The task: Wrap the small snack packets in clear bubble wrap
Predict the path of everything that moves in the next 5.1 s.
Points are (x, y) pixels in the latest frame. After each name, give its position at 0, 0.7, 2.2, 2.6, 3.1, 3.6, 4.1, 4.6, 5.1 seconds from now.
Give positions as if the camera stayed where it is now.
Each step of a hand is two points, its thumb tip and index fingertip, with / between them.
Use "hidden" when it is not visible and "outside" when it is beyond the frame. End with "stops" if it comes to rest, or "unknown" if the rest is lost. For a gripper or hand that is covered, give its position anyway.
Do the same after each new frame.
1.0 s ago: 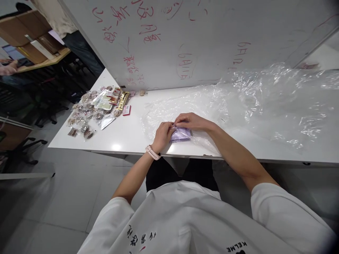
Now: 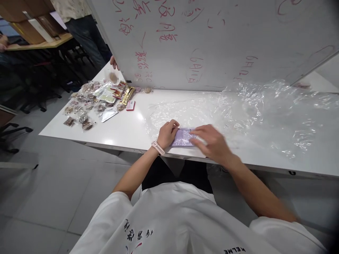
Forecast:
purple snack packets: (183, 138) (182, 138) (174, 129) (173, 130) (172, 125) (168, 127) (168, 126) (167, 127) (169, 129)
clear bubble wrap sheet: (186, 124) (184, 126) (181, 124) (179, 125) (178, 125) (174, 126) (173, 125) (173, 127) (181, 126)
left hand: (177, 129)/(179, 128) (184, 153)/(190, 136) (166, 128)/(161, 137) (165, 130)/(163, 126) (162, 125)/(159, 131) (152, 121)/(150, 121) (137, 111)/(134, 115) (137, 142)/(132, 137) (163, 121)/(165, 116)
right hand: (196, 136)/(194, 131) (192, 147)/(179, 138) unknown

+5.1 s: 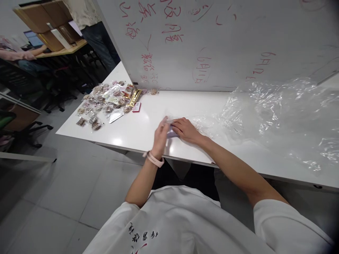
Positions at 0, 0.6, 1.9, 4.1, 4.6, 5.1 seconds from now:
purple snack packets: (173, 131) (177, 126) (177, 124) (338, 84) (338, 89) (338, 89)
clear bubble wrap sheet: (185, 128) (190, 126) (177, 121) (338, 84) (338, 89) (338, 89)
clear bubble wrap sheet: (302, 131) (302, 131) (302, 131) (302, 131) (285, 119) (173, 129)
left hand: (167, 123)/(169, 117) (186, 137)/(180, 122) (173, 119)/(171, 122) (211, 116)/(211, 117) (208, 118)/(210, 117) (160, 108)/(177, 106)
right hand: (172, 127)/(168, 125) (203, 140)/(203, 130) (180, 118)/(179, 113) (335, 83)/outside outside (202, 143)/(200, 150)

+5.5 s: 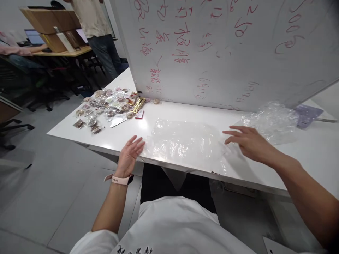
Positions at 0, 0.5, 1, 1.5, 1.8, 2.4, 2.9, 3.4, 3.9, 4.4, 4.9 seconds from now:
clear bubble wrap sheet: (183, 143) (183, 145) (183, 143) (183, 143) (183, 142) (183, 142) (183, 143) (189, 140) (189, 142) stops
red and white packet: (140, 114) (140, 114) (140, 114) (140, 114) (140, 114) (140, 114) (162, 101) (188, 141) (185, 141) (184, 145) (184, 145)
red and white packet: hidden hidden hidden hidden hidden (157, 107) (163, 99) (189, 140) (185, 140) (184, 143) (184, 143)
long gold packet: (138, 106) (138, 106) (142, 100) (161, 106) stops
left hand: (137, 141)/(137, 135) (145, 117)/(141, 113) (149, 110)/(150, 109) (142, 108)/(143, 107) (137, 109)/(138, 103) (155, 113)/(152, 109) (164, 107)/(161, 105) (188, 152)/(192, 141) (180, 164)/(182, 158) (185, 166)/(178, 147) (182, 160)/(177, 141)
right hand: (233, 139)/(226, 145) (175, 146)/(172, 135) stops

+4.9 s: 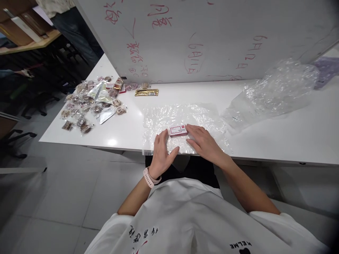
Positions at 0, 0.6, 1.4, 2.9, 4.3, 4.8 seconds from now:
clear bubble wrap sheet: (184, 128) (183, 130) (183, 121) (183, 128) stops
left hand: (178, 148)/(169, 130) (159, 143)/(160, 144) (183, 135)/(186, 125) (165, 128)/(161, 120) (186, 138)/(181, 122) (184, 136)/(182, 122)
right hand: (188, 140)/(183, 127) (209, 144)/(206, 145) (198, 113)/(198, 118) (181, 128)/(183, 133) (187, 146)/(185, 130) (193, 143)/(191, 126)

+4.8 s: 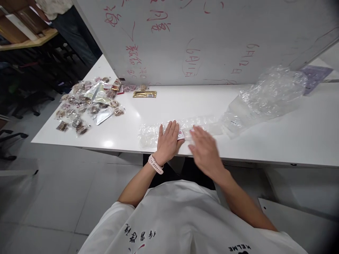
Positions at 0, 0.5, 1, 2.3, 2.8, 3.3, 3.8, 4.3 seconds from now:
red and white packet: (179, 135) (173, 137) (171, 136) (178, 140) (177, 139) (176, 137) (176, 128) (177, 128)
left hand: (182, 138)/(180, 124) (163, 155)/(163, 149) (153, 137)/(157, 134) (185, 140)/(182, 129) (173, 140)/(174, 134) (173, 143)/(172, 132) (175, 128)/(169, 131) (179, 126)/(174, 125)
right hand: (191, 144)/(189, 127) (179, 145)/(172, 134) (179, 145)/(172, 135) (181, 145)/(176, 133) (181, 146)/(176, 137) (178, 143)/(175, 132) (184, 124)/(186, 129) (181, 126)/(183, 126)

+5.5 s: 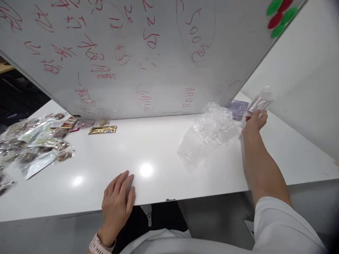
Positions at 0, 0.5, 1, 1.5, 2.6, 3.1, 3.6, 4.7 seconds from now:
clear bubble wrap sheet: (259, 103) (248, 105) (238, 107) stops
red and white packet: (258, 105) (246, 106) (236, 107) stops
ribbed clear wrap sheet: (199, 145) (199, 145) (199, 145) (182, 148) (179, 152) (147, 156) hidden (149, 182)
crumpled clear bubble wrap: (215, 123) (215, 123) (215, 123) (215, 123) (248, 143) (249, 150) (248, 157) (248, 157)
left hand: (130, 188)/(133, 176) (131, 188)/(135, 172) (131, 187)/(134, 174) (132, 189)/(134, 178) (149, 170)/(151, 171) (115, 144)/(120, 141) unknown

